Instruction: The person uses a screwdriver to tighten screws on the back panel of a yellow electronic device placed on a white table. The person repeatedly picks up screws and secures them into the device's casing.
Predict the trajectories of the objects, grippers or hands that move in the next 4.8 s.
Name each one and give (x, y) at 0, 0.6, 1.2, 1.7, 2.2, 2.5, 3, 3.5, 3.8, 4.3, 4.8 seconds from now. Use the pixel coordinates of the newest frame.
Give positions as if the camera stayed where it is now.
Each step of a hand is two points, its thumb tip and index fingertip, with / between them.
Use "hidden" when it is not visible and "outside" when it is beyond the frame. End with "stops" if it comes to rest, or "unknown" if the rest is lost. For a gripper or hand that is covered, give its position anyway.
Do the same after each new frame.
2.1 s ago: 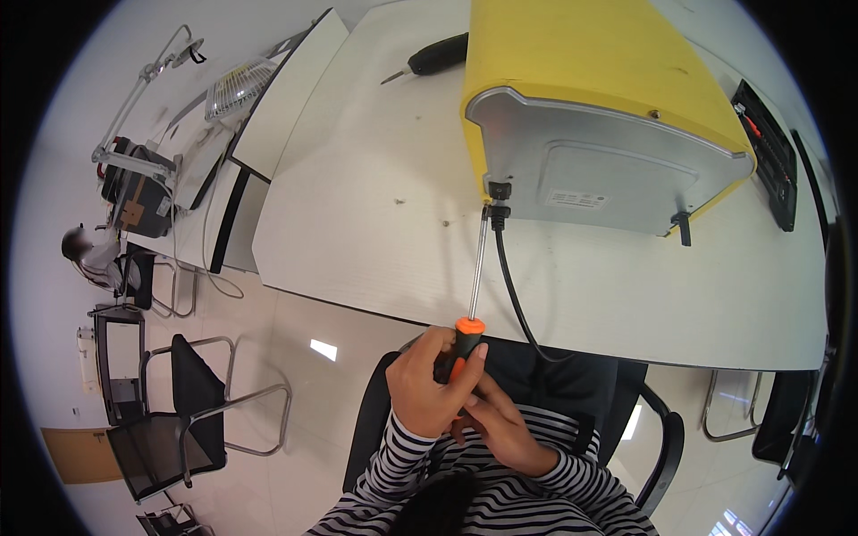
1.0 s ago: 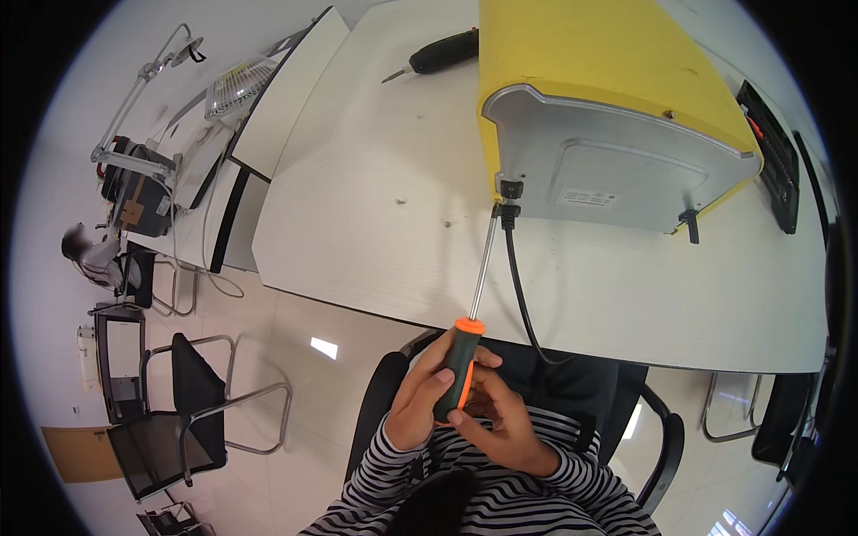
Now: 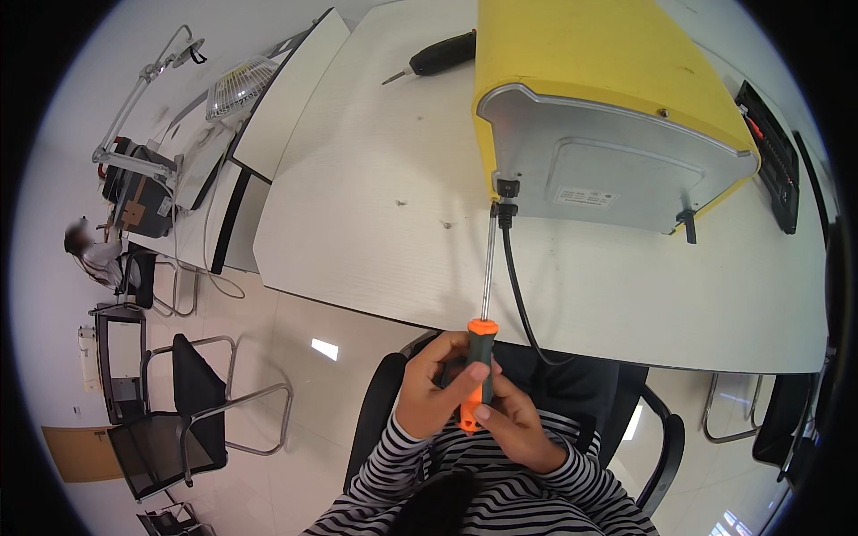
orange and dark green screwdriver: (483, 327) (482, 326) (461, 329) (458, 325) (458, 320) (459, 320) (457, 320) (452, 319) stops
left hand: (480, 362)/(488, 346) (486, 357)/(493, 349) (467, 352)/(454, 340) (446, 348)/(455, 342) (447, 342)/(459, 340) (448, 341)/(462, 338) (445, 340)/(457, 339) (424, 342)/(459, 332) (433, 345)/(438, 322) (414, 358)/(453, 332) (421, 351)/(444, 319)
right hand: (479, 407)/(459, 383) (494, 391)/(464, 379) (486, 394)/(462, 374) (482, 396)/(462, 372) (483, 396)/(465, 371) (485, 397)/(465, 372) (484, 398)/(463, 374) (486, 405)/(463, 378) (483, 408)/(460, 381) stops

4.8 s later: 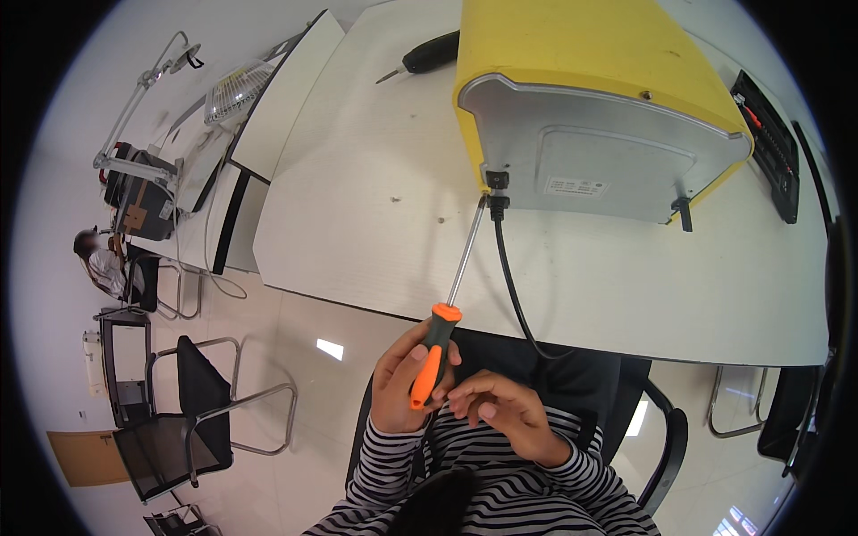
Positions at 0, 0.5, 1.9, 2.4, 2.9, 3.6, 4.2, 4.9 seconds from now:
left hand: (418, 346)/(441, 313) (443, 343)/(424, 304) (441, 342)/(426, 305) (405, 345)/(434, 316) (427, 342)/(414, 312) (411, 347)/(448, 320) (441, 349)/(424, 309) (439, 343)/(419, 304)
right hand: (481, 408)/(456, 393) (479, 406)/(455, 392) (467, 414)/(457, 354) stops

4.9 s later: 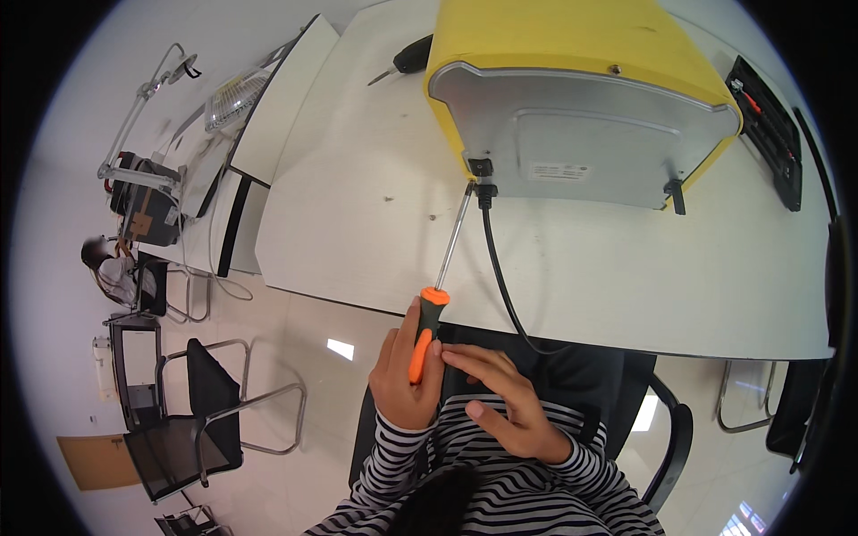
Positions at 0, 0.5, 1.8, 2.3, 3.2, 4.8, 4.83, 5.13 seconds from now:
orange and dark green screwdriver: (434, 296) (439, 302) (450, 303) (444, 300) stops
left hand: (432, 340)/(411, 301) (402, 347)/(428, 310) (424, 354)/(432, 308) (443, 354)/(429, 321) (420, 361)/(422, 324) (437, 348)/(414, 313) (439, 349)/(415, 314) (412, 335)/(457, 317)
right hand: (469, 406)/(454, 354) (481, 398)/(467, 349) (491, 396)/(477, 346) (468, 401)/(460, 341) (461, 411)/(453, 345) (470, 409)/(465, 336) (471, 410)/(465, 336) (477, 404)/(469, 336)

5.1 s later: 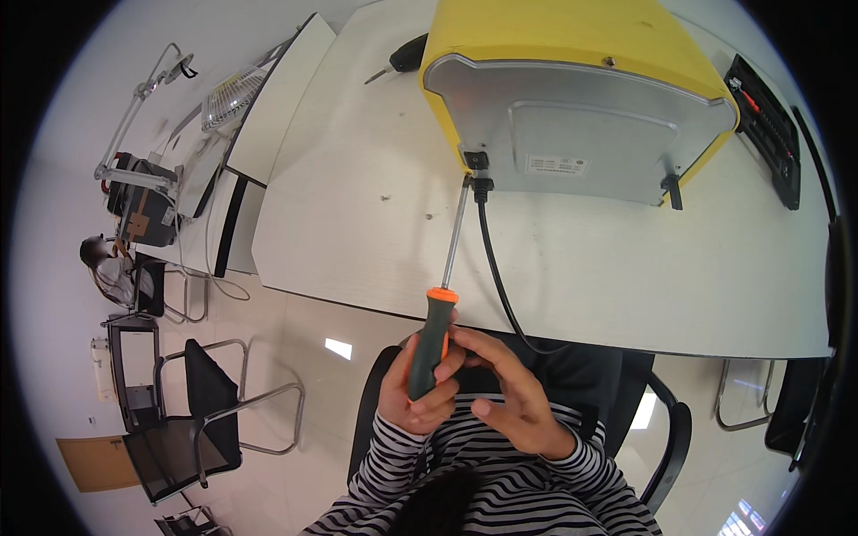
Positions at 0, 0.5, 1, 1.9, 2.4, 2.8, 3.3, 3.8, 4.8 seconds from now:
orange and dark green screwdriver: (442, 295) (433, 292) (483, 342) (507, 366) (493, 380) (500, 385) (497, 389) (497, 390) (489, 400)
small metal screw: (429, 216) (429, 216) (429, 216) (424, 263) (420, 296) (419, 310) (413, 324) (412, 327) (414, 334)
left hand: (408, 334)/(454, 316) (432, 334)/(410, 298) (476, 392)/(459, 352) (428, 230)/(428, 220) (409, 294)/(418, 282) (408, 314)/(414, 302) (404, 326)/(403, 297) (404, 320)/(399, 297) (399, 327)/(403, 305)
right hand: (474, 404)/(466, 336) (472, 404)/(460, 339) (466, 392)/(458, 345) (503, 394)/(496, 380) (491, 405)/(492, 385) (494, 411)/(495, 390) (493, 412)/(493, 389) (494, 413)/(495, 388) (488, 425)/(480, 406)

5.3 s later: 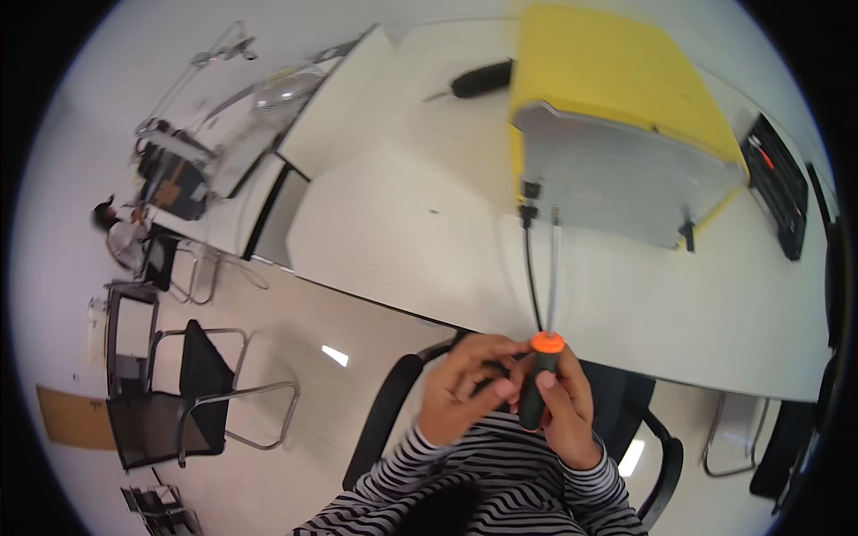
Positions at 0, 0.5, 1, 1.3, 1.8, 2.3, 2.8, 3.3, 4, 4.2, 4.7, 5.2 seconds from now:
orange and dark green screwdriver: (547, 343) (553, 336) (532, 340) (526, 344) (526, 343) (529, 343) (529, 340) (495, 347) (514, 356) (524, 360) (510, 362) (520, 353)
small metal screw: (556, 213) (607, 215) (573, 224) (555, 230) (550, 231) (551, 232) (554, 232) (488, 230) (527, 218) (550, 241) (545, 236) (540, 232)
left hand: (507, 388)/(513, 349) (525, 409)/(510, 350) (523, 394)/(512, 349) (527, 388)/(515, 346) (527, 384)/(507, 350) (534, 375)/(525, 342) (533, 376)/(526, 342) (506, 385)/(502, 364) (524, 385)/(520, 352) (505, 397)/(520, 366) (497, 413)/(489, 368) (504, 402)/(510, 350)
right hand: (548, 371)/(524, 346) (534, 361)/(525, 331) (509, 383)/(515, 333) (508, 385)/(516, 338) (507, 389)/(517, 339) (514, 387)/(521, 337) (515, 386)/(518, 339) (613, 469)/(653, 392) (515, 394)/(528, 328) (516, 390)/(525, 332) (478, 401)/(501, 336) (514, 375)/(521, 323)

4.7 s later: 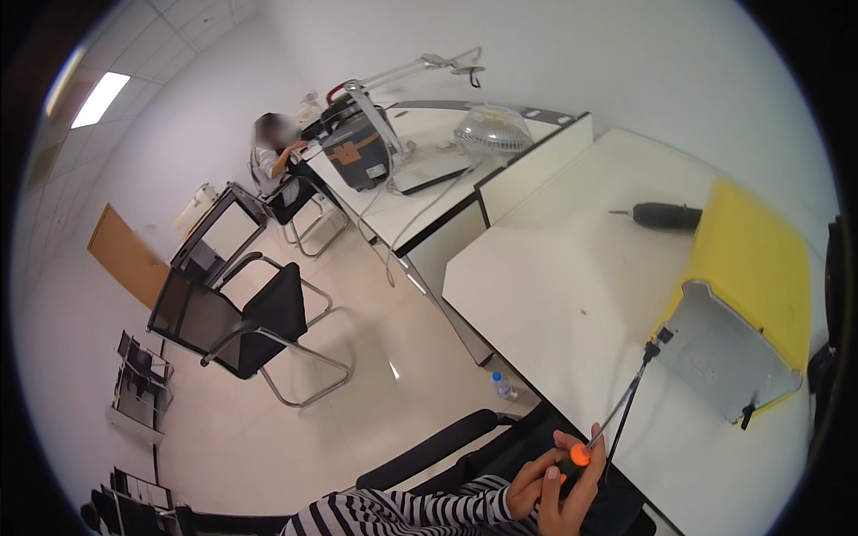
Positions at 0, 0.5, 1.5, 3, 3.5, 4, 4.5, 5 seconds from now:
orange and dark green screwdriver: (581, 454) (594, 450) (604, 419) (597, 406) (603, 413) stops
small metal screw: (657, 371) (655, 366) (664, 331) stops
left hand: (540, 491)/(556, 453) (560, 482)/(586, 446) (569, 459)/(589, 421) (564, 460)/(570, 423) (546, 449)/(572, 462) (568, 480)/(568, 444) (567, 475)/(575, 450) (559, 456)/(581, 455)
right hand: (552, 469)/(593, 430) (585, 463)/(610, 428) (597, 435)/(618, 397) (563, 449)/(595, 405) (603, 440)/(597, 403) (587, 449)/(599, 413) (593, 453)/(595, 411) (597, 449)/(595, 415)

